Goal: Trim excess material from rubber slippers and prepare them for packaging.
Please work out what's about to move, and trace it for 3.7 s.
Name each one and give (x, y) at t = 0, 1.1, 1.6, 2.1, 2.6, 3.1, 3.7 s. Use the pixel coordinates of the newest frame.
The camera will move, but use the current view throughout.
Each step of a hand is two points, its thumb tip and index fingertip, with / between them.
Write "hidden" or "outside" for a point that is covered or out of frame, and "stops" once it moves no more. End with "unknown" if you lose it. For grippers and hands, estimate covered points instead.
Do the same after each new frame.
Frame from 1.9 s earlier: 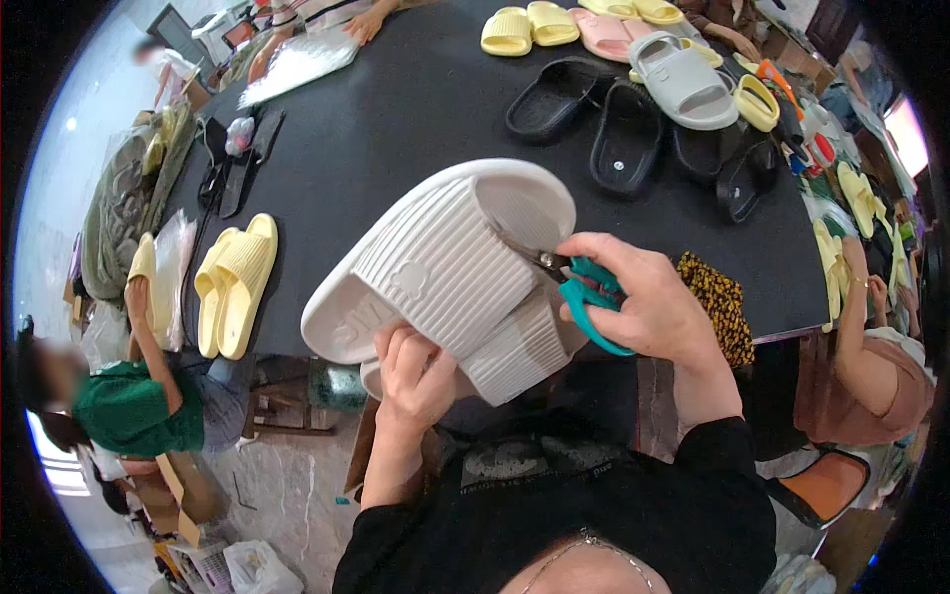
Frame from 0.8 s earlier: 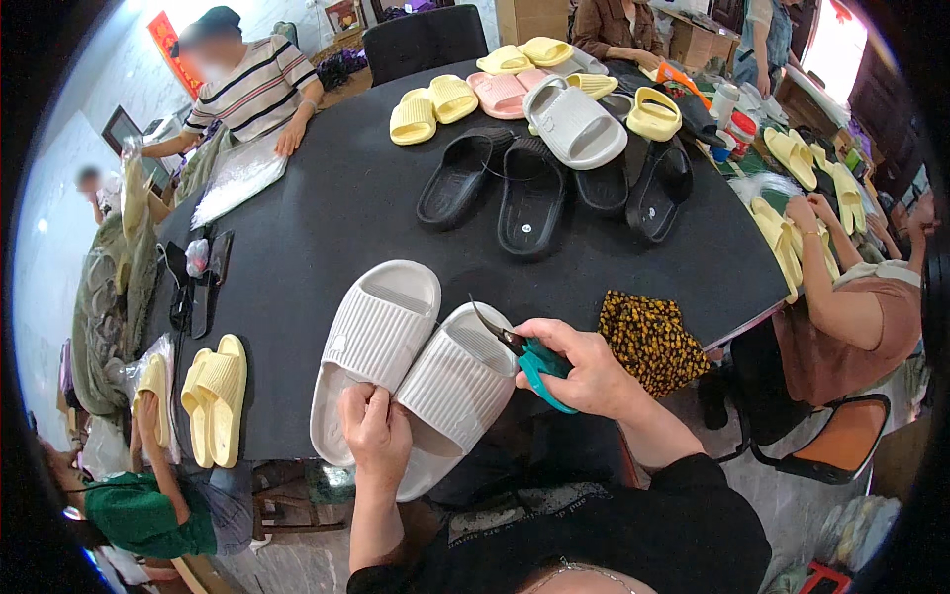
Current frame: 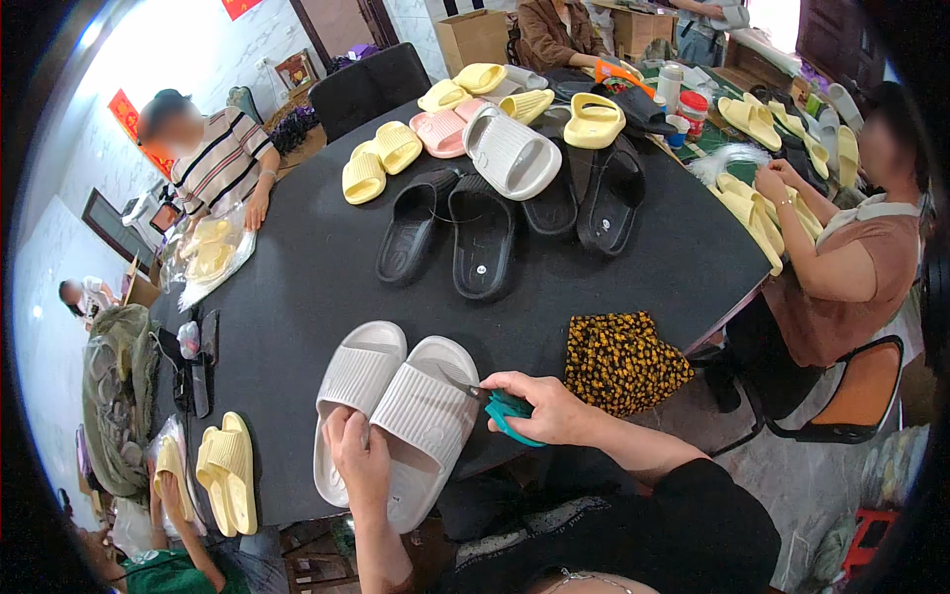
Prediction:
teal-handled scissors: (500, 405) (507, 398) (473, 480) (459, 484) (443, 476) (463, 473) (466, 474)
thin clear string: hidden hidden hidden (381, 452) (389, 452) (365, 446) (298, 480)
left hand: (369, 431)/(361, 419) (351, 458)/(334, 436) (391, 459)/(385, 449) (382, 464)/(374, 460) (388, 465)/(380, 459) (360, 457)/(358, 458) (286, 508)/(288, 508)
right hand: (494, 428)/(483, 387) (499, 424)/(488, 383) (475, 501)/(451, 464) (457, 507)/(442, 476) (442, 495)/(431, 473) (461, 493)/(436, 439) (461, 493)/(439, 435)

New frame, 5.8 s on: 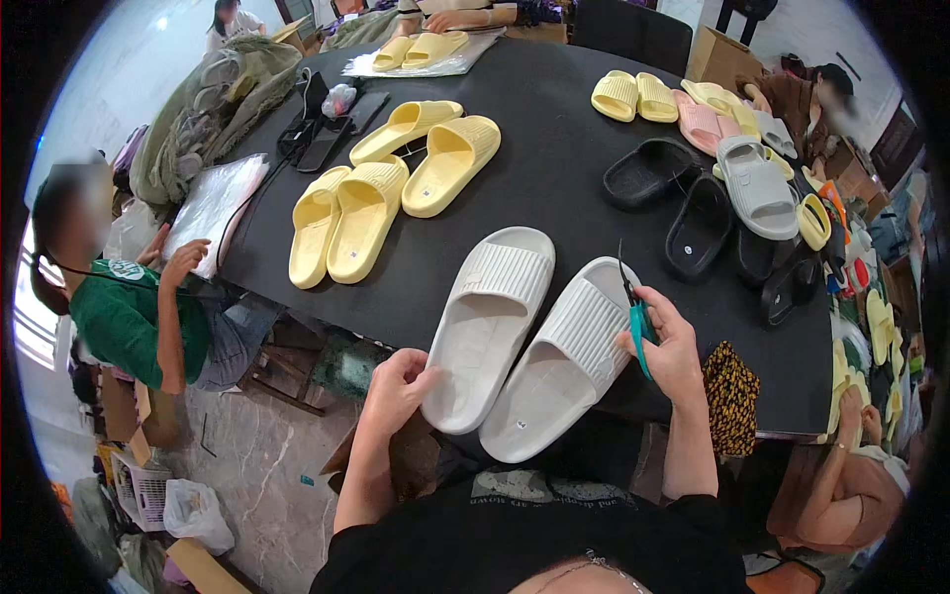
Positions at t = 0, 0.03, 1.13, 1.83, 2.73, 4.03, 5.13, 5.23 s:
teal-handled scissors: (637, 315) (638, 316) (661, 330) (650, 338) (760, 464) (776, 392) (769, 384) (768, 384)
light grey slipper: (488, 327) (486, 330) (435, 239) (482, 204) (804, 229) (817, 312) stops
light grey slipper: (564, 359) (565, 360) (580, 279) (582, 286) (793, 351) (826, 356) stops
black slipper: (699, 226) (699, 226) (699, 226) (699, 226) (699, 226) (703, 227) (714, 209) (714, 209)
left hand: (434, 370)/(429, 356) (434, 373)/(431, 361) (551, 325)/(518, 295) (545, 309)/(514, 279) (772, 338)/(766, 306) (672, 281)/(678, 247) (471, 135)/(447, 113) (458, 130)/(433, 116)
right hand: (618, 337)/(632, 292) (620, 337)/(635, 292) (636, 341)/(666, 304) (632, 365)/(654, 315) (740, 455)/(781, 449) (766, 386)/(791, 374) (760, 384)/(786, 367) (758, 386)/(785, 369)

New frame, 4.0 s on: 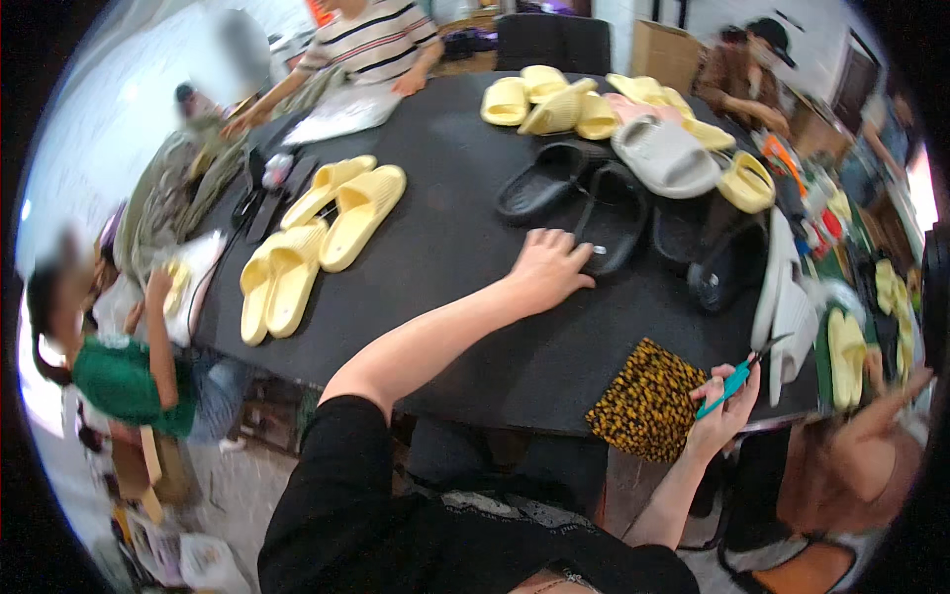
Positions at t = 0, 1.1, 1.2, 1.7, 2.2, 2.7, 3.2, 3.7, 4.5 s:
teal-handled scissors: (735, 382) (728, 373) (727, 374) (715, 366) (717, 362) (723, 363) (753, 351) (617, 261) (558, 305)
black slipper: (610, 220) (625, 197) stops
yellow slipper: (327, 187) (327, 187) (327, 192) (323, 194) (357, 176) (434, 242) (434, 295) (432, 287) (400, 282)
yellow slipper: (362, 214) (369, 206) (376, 204) (369, 214) (381, 201) (447, 313) (454, 367) (459, 350) (462, 322)
left hand: (590, 285)/(589, 247) (379, 183)/(356, 167) (370, 180)/(348, 172) (354, 199)/(348, 193) (381, 179)/(383, 175) (471, 260)/(472, 258) (477, 328)/(476, 312) (456, 309)/(459, 297) (414, 321)/(418, 306)
right hand: (720, 377)/(752, 357) (716, 376)/(746, 350) (715, 378)/(745, 353) (711, 372)/(735, 342) (720, 357)/(738, 332) (722, 357)/(742, 334) (739, 349)/(767, 321) (596, 274)/(612, 223) (539, 333)/(537, 285)

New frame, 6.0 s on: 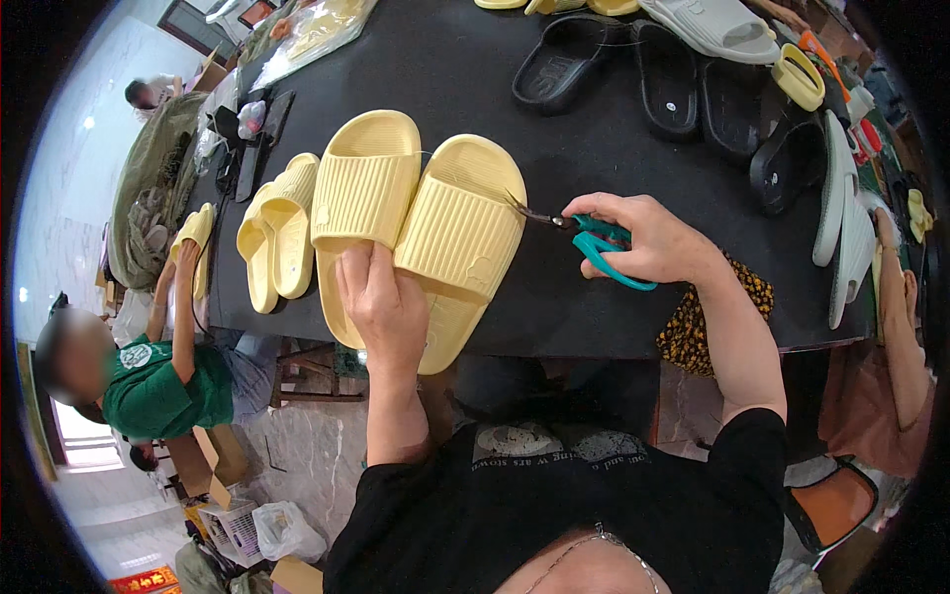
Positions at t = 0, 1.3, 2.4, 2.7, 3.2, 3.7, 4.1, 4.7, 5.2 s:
teal-handled scissors: (589, 233) (594, 219) (606, 209) (608, 206) (616, 190) (612, 183) (603, 201) (581, 197) (598, 214)
yellow slipper: (364, 208) (435, 206) (457, 189) (458, 189) (456, 211) (457, 229) (469, 223) (473, 223) (466, 230)
yellow slipper: (457, 245) (519, 275) (535, 274) (536, 274) (540, 279) (539, 284) (545, 279) (532, 293) (540, 291)
left hand: (390, 271)/(388, 241) (435, 289)/(450, 260) (461, 278)/(475, 257) (463, 276)/(476, 259) (455, 290)/(468, 256) (472, 289)/(475, 255) (479, 278)/(484, 250) (467, 293)/(462, 286) (478, 281)/(485, 249)
right hand: (586, 267)/(570, 216) (587, 243)/(576, 192) (600, 235)/(583, 175) (601, 226)/(589, 172) (600, 213)/(601, 159) (597, 204)/(603, 155) (601, 216)/(593, 172) (584, 224)/(582, 174) (605, 231)/(596, 191)

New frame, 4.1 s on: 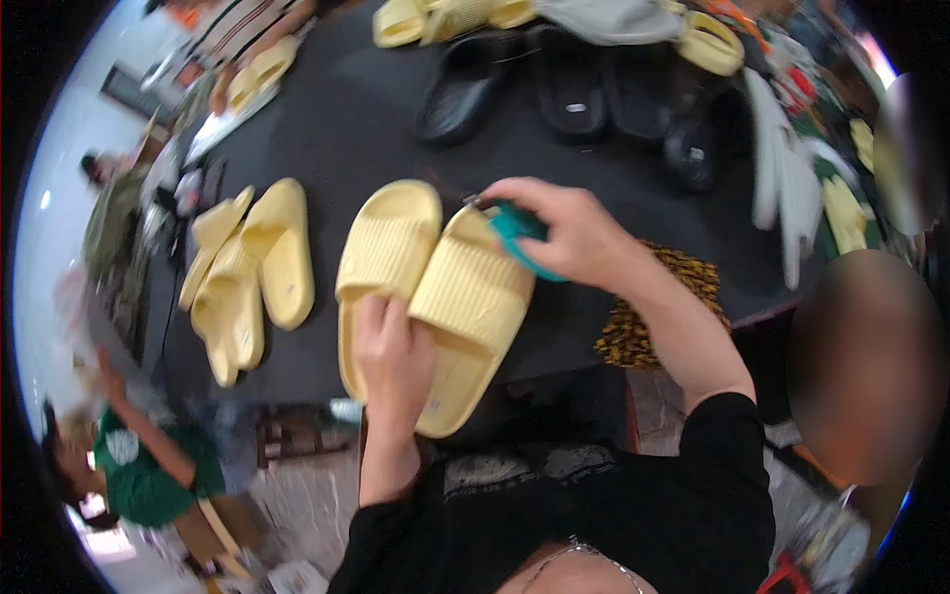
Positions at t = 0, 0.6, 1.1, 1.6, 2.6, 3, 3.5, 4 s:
teal-handled scissors: (508, 226) (498, 225) (509, 238) (533, 242) (523, 248) (557, 184) (556, 152) (551, 184)
yellow slipper: (384, 275) (390, 273) (383, 282) (384, 294) (412, 242) (468, 231) (472, 255) (472, 255)
yellow slipper: (468, 315) (460, 330) (464, 328) (463, 332) (472, 336) (520, 337) (554, 345) (554, 345)
stack of clear plastic bags: (155, 368) (155, 368) (155, 368) (155, 368) (155, 368) (155, 368) (284, 422) (287, 387)
left hand: (407, 325)/(405, 298) (400, 341)/(393, 336) (407, 328)/(405, 297) (414, 340)/(409, 303) (413, 322)/(406, 309) (471, 304)/(472, 290) (470, 425)/(458, 386) (261, 489)/(301, 389)
right hand: (508, 241)/(492, 198) (493, 253)/(483, 203) (519, 253)/(503, 215) (543, 255)/(525, 221) (505, 265)/(483, 250) (563, 186)/(520, 164) (555, 166)/(553, 117) (563, 190)/(542, 163)

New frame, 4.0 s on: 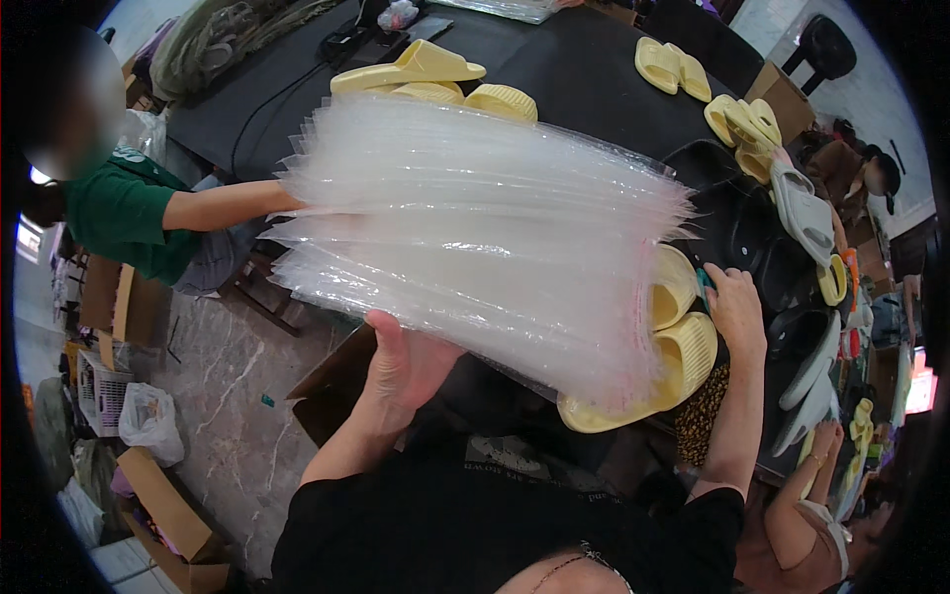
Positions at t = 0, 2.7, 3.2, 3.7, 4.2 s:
teal-handled scissors: (704, 282) hidden (724, 292) stops
stack of clear plastic bags: (482, 245) (520, 269) (675, 207) (859, 408) (890, 434)
left hand: (367, 315)/(454, 256) (436, 304)/(452, 281) (720, 203)/(707, 147) (857, 382)/(870, 344) (629, 226)/(630, 216)
right hand: (711, 292)/(712, 266) (564, 187)/(570, 171) (765, 100)/(762, 79) (876, 345)/(888, 335) (891, 449)/(893, 448)

